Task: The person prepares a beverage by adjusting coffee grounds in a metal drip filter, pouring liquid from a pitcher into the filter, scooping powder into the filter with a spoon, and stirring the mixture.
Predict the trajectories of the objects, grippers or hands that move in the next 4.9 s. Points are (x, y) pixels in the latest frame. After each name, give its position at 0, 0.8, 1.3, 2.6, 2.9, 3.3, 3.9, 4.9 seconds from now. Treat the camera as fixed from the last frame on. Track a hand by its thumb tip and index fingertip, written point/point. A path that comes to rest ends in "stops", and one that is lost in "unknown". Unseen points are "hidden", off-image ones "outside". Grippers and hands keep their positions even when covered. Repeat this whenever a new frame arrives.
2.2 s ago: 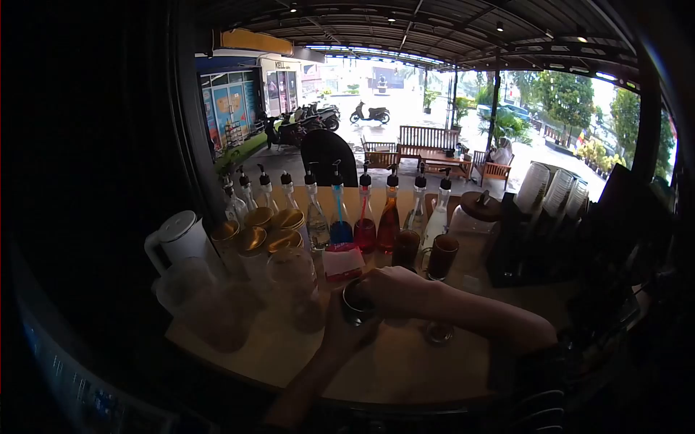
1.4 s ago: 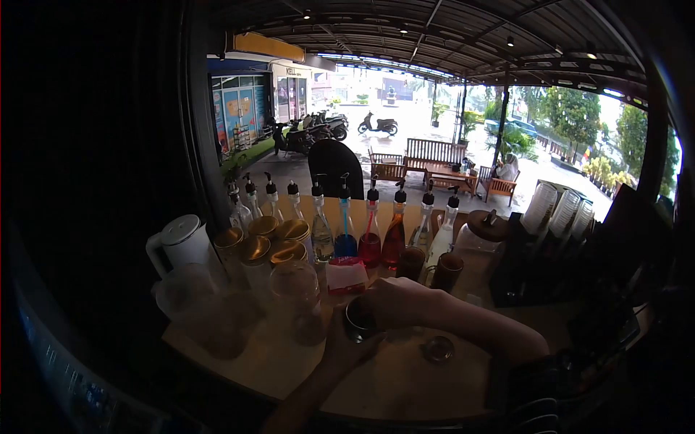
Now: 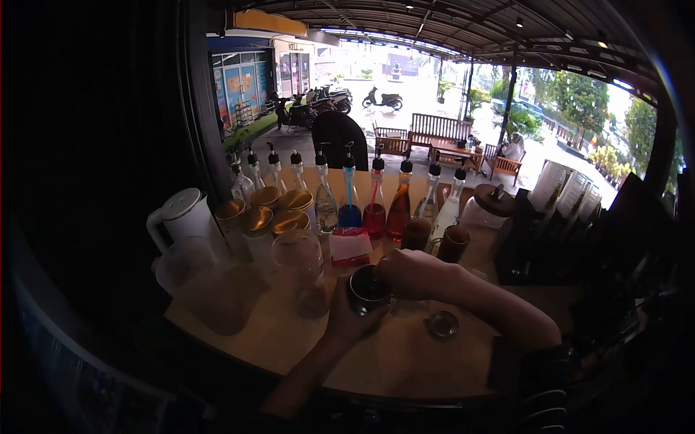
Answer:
metal drip coffee filter: (368, 291) (369, 292) (370, 288) (372, 278) (374, 277) (371, 278) (373, 279) (375, 283)
left hand: (390, 307)/(361, 274) (386, 312)/(359, 273) (392, 307)/(361, 268) (381, 301)/(368, 252) (385, 304)/(371, 250) (391, 299)/(361, 255) (383, 306)/(372, 253) (384, 307)/(375, 254)
right hand: (388, 287)/(379, 280) (391, 300)/(381, 285) (390, 298)/(382, 289) (402, 279)/(391, 272) (400, 278)/(394, 276) (397, 282)/(393, 272) (400, 285)/(394, 280) (400, 284)/(398, 279)

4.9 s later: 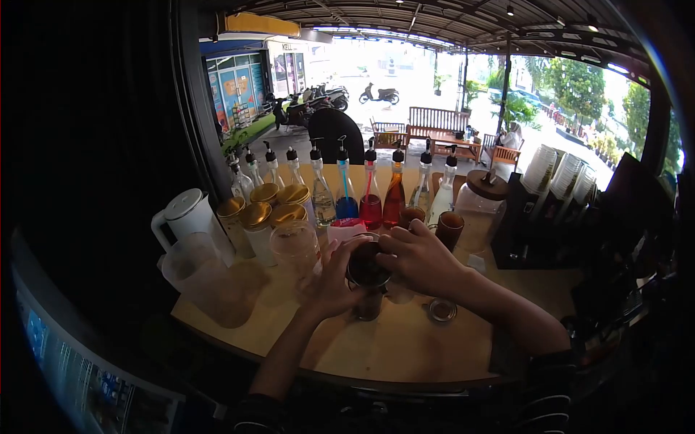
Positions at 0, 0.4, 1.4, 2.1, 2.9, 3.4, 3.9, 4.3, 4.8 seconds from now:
metal spoon: hidden hidden hidden (376, 255) (379, 253) (388, 260) stops
right hand: (391, 265)/(389, 260) (393, 265)/(390, 263) (392, 271)/(389, 266) (392, 262)/(388, 260) (395, 280)/(389, 253) (398, 284)/(400, 274) (404, 281)/(400, 269) (409, 276)/(405, 259) (397, 259)/(398, 253)

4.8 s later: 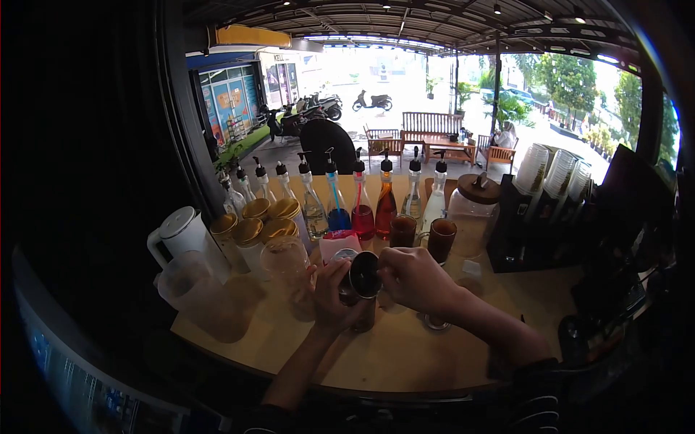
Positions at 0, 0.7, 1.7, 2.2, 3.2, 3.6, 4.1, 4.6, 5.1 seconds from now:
metal spoon: (378, 272) (373, 265) (372, 276) (372, 275) (362, 264) (365, 266) (346, 264) (331, 268) (325, 270)
left hand: (373, 295)/(348, 264) (371, 297)/(334, 259) (371, 298)/(343, 255) (364, 299)/(349, 249) (363, 301)/(347, 249) (370, 304)/(347, 261) (356, 282)/(350, 262) (334, 268)/(334, 266) (319, 268)/(317, 267)
right hand: (383, 272)/(384, 266) (385, 266)/(383, 261) (377, 278)/(371, 271) (380, 278)/(369, 272) (368, 263)/(365, 265) (374, 250)/(373, 252) (353, 268)/(354, 264) (415, 271)/(419, 267) (420, 247)/(423, 252)

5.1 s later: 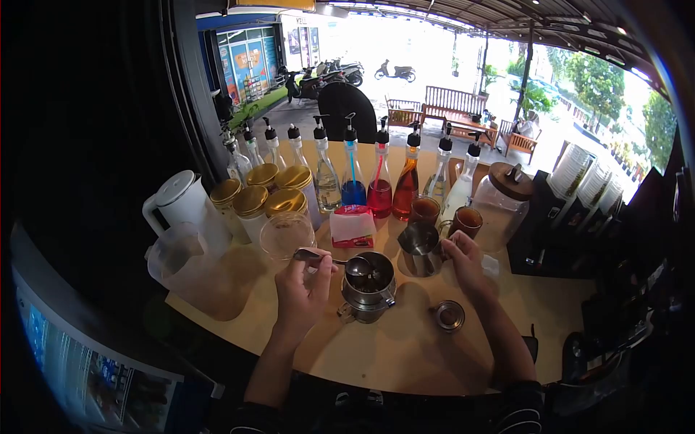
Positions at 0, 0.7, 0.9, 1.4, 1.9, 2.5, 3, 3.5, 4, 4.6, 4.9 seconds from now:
metal spoon: (335, 261) (334, 260) (334, 260) (331, 257) (333, 257) (330, 258) (318, 256) (322, 258) (326, 261) (335, 266) (331, 265)
small steel pitcher: (419, 247) (400, 238) (389, 237) (386, 236) (385, 239) (388, 241) (382, 235) (398, 229) (409, 236) (392, 236) (423, 249)
left hand: (328, 258)/(326, 256) (331, 258)/(329, 255) (333, 259)/(331, 256) (331, 256)/(328, 252) (333, 257)/(330, 253) (326, 256)/(324, 251) (315, 257)/(312, 252) (317, 258)/(316, 253) (324, 262)/(320, 257) (337, 268)/(334, 261) (329, 268)/(327, 261)
right hand: (444, 240)/(446, 246) (413, 224)/(427, 221) (400, 222)/(418, 218) (395, 226)/(408, 218) (396, 228)/(405, 215) (397, 228)/(415, 222) (391, 226)/(404, 216) (408, 217)/(420, 212) (421, 225)/(430, 218) (405, 218)/(419, 217) (440, 230)/(446, 234)

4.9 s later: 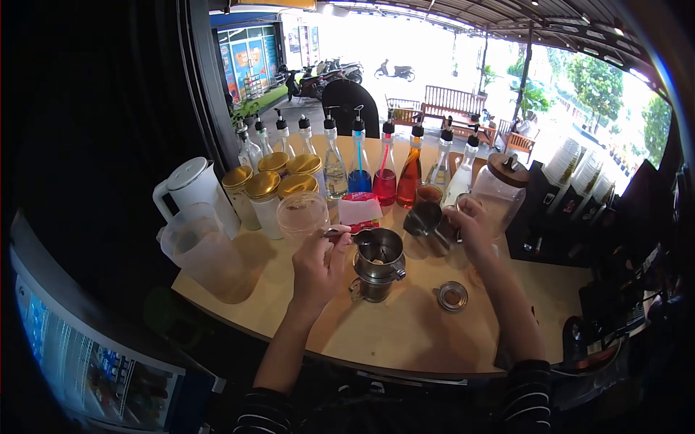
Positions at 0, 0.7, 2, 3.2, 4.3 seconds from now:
metal drip coffee filter: (379, 256) (379, 256) (382, 245) (373, 233) (381, 239)
metal spoon: (347, 234) (372, 244) (403, 240) (404, 225) (399, 232)
small steel pitcher: (429, 227) (418, 248) hidden hidden (418, 254)
left hand: (346, 236)/(345, 231) (372, 246)/(376, 237) (387, 268)/(372, 219) (387, 257)/(359, 210) (382, 263)/(379, 210)
right hand: (444, 209)/(450, 213) (434, 235)/(437, 232) (409, 250)/(403, 245) (399, 229)/(396, 225) (404, 236)/(399, 235)

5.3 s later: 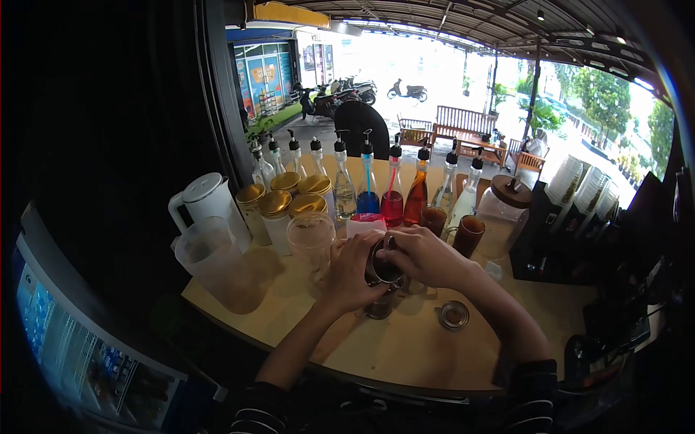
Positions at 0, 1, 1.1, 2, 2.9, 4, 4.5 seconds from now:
metal spoon: hidden (397, 250) (397, 253) (444, 292) (416, 328) stops
small steel pitcher: (420, 274) (420, 274) (420, 274) (420, 274) (420, 274) (434, 241) (418, 224)
left hand: (389, 285)/(382, 236) (400, 284)/(365, 242) unknown
right hand: (385, 256)/(383, 249) (394, 245)/(389, 244) (390, 253)/(386, 249) (454, 295)/(448, 293) (432, 307)/(427, 295) (453, 222)/(457, 224) (424, 205)/(436, 203)

